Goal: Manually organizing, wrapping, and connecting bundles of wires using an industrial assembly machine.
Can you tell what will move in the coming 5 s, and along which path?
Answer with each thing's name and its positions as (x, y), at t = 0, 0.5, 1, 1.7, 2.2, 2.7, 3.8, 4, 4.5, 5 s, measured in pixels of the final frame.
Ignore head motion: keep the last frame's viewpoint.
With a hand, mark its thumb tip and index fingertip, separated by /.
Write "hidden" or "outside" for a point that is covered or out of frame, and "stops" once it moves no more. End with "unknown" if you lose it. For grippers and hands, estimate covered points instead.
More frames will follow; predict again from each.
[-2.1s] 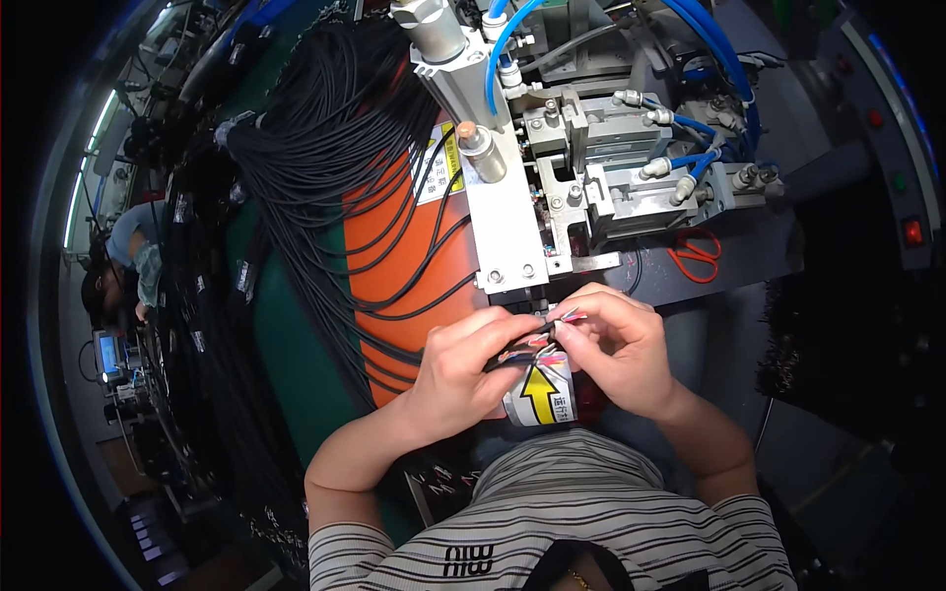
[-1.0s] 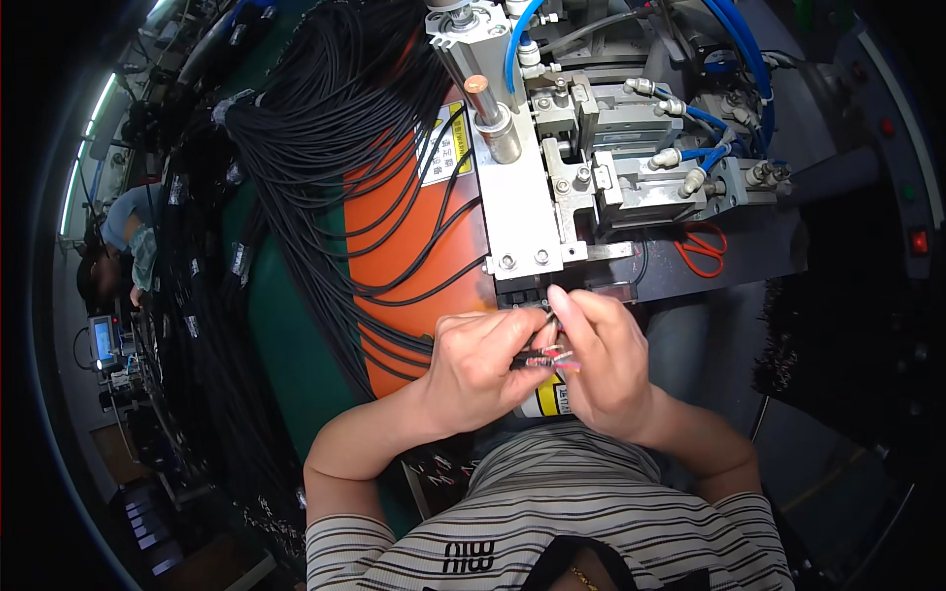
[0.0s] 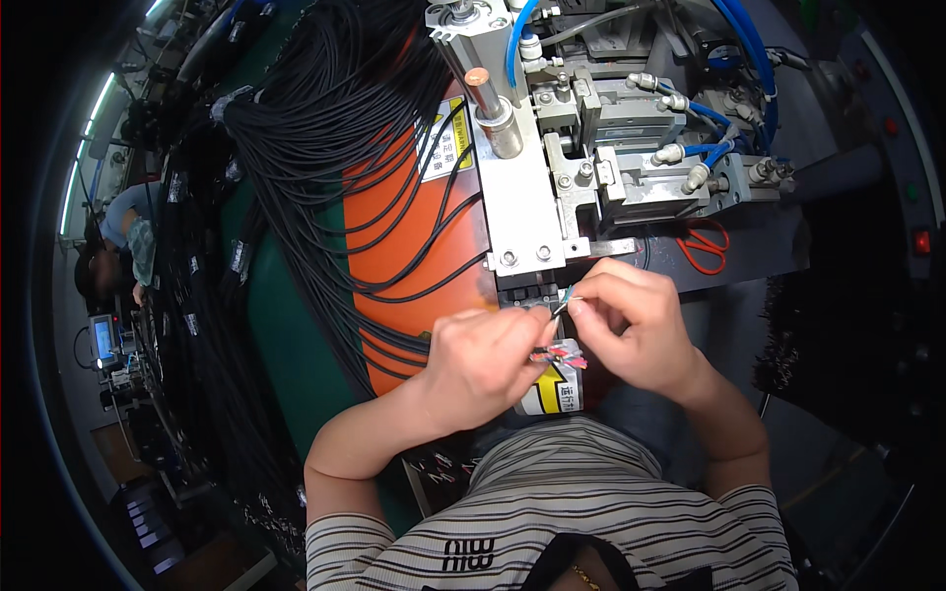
black cable with colored wire ends: (557, 310) (561, 321) (559, 297) (562, 294) (539, 297) hidden hidden hidden hidden hidden
black cable with colored wire ends: hidden hidden hidden hidden hidden (525, 326) (566, 317) (571, 319) (553, 313) (559, 310)
left hand: (540, 342)/(544, 320) (534, 352)/(552, 336) (524, 338)/(550, 295) (530, 349)/(558, 301) (478, 337)/(506, 304) (514, 344)/(516, 319) (540, 344)/(554, 311) (543, 343)/(558, 320) (551, 342)/(548, 313) (551, 346)/(549, 317)
right hand: (577, 300)/(573, 296) (582, 319)/(572, 325) (581, 302)/(587, 301) (581, 300)/(582, 293) (574, 295)/(578, 287) (551, 336)/(540, 304) (587, 299)/(571, 306) (578, 311)/(570, 308) (575, 323)/(565, 289) (575, 313)/(555, 300)

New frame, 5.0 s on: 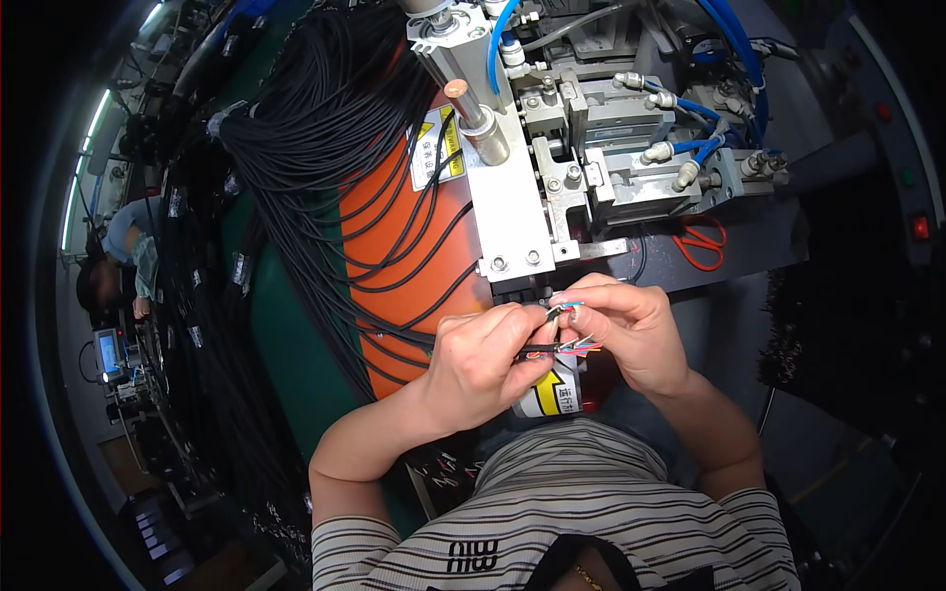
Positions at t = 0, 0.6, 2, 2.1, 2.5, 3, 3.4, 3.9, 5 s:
black cable with colored wire ends: hidden hidden hidden hidden (523, 342) (540, 320) (564, 327) (553, 318) (555, 303)
left hand: (548, 347)/(544, 319) (529, 344)/(547, 305) (523, 341)/(546, 300) (507, 340)/(532, 303) (499, 339)/(510, 308) (530, 333)/(542, 308) (536, 349)/(551, 324) (545, 348)/(541, 326) (528, 341)/(543, 309)
right hand: (571, 314)/(550, 302) (577, 310)/(578, 305) (574, 295)/(576, 288) (572, 294)/(576, 289) (551, 349)/(539, 313) (570, 314)/(557, 301) (570, 318)/(561, 312) (571, 328)/(557, 297) (576, 308)/(580, 305)

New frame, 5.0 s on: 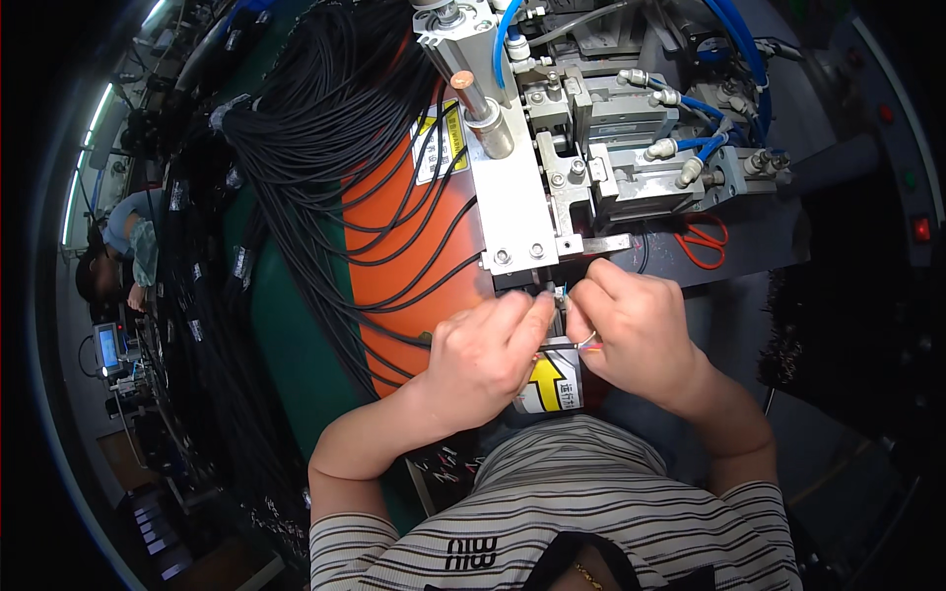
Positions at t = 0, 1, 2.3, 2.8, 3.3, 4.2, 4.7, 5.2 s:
black cable with colored wire ends: (559, 347) (548, 338) (533, 356) (485, 387) hidden hidden hidden hidden
bunch of black cables with connectors: (367, 66) (367, 66) (367, 66) (442, 65) (466, 49) (358, 28) (311, 25) (295, 33)
left hand: (530, 337)/(544, 305) (512, 341)/(538, 297) (536, 374)/(544, 337) (471, 1)/(464, 8) (493, 13)/outside outside outside outside
right hand: (578, 304)/(582, 302) (575, 291)/(578, 284) (540, 372)/(535, 331) (508, 396)/(497, 380) (506, 402)/(500, 386) (505, 390)/(497, 379) stops

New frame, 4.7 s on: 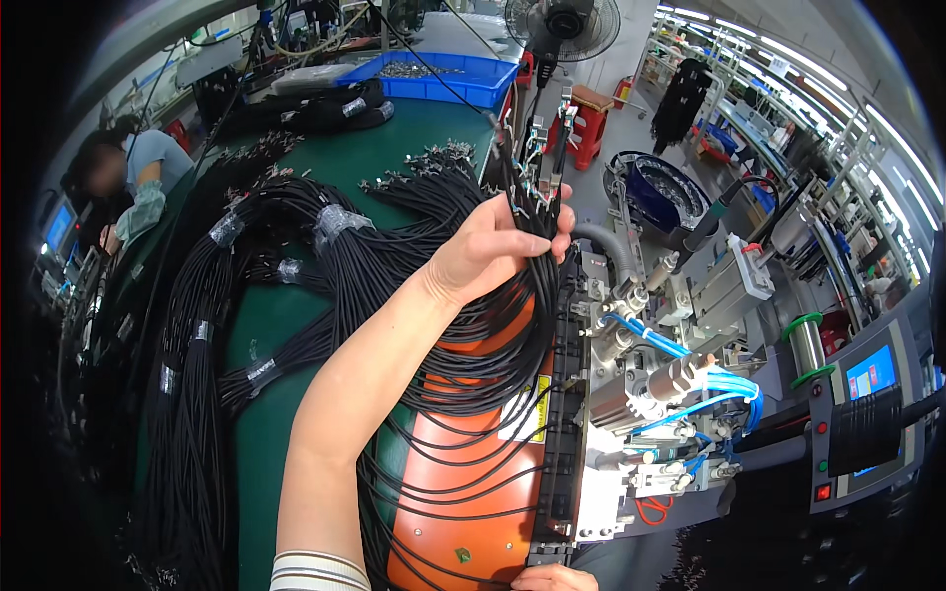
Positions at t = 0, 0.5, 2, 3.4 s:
bunch of black cables with connectors: (541, 288) (546, 306) (521, 405) (524, 411)
left hand: (546, 239)/(569, 194) (571, 254)/(581, 221) (583, 328)/(595, 310) (586, 331)/(600, 320)
right hand: outside/(520, 585) (515, 589)/(520, 584) (588, 264)/(583, 261) (586, 259)/(570, 277)

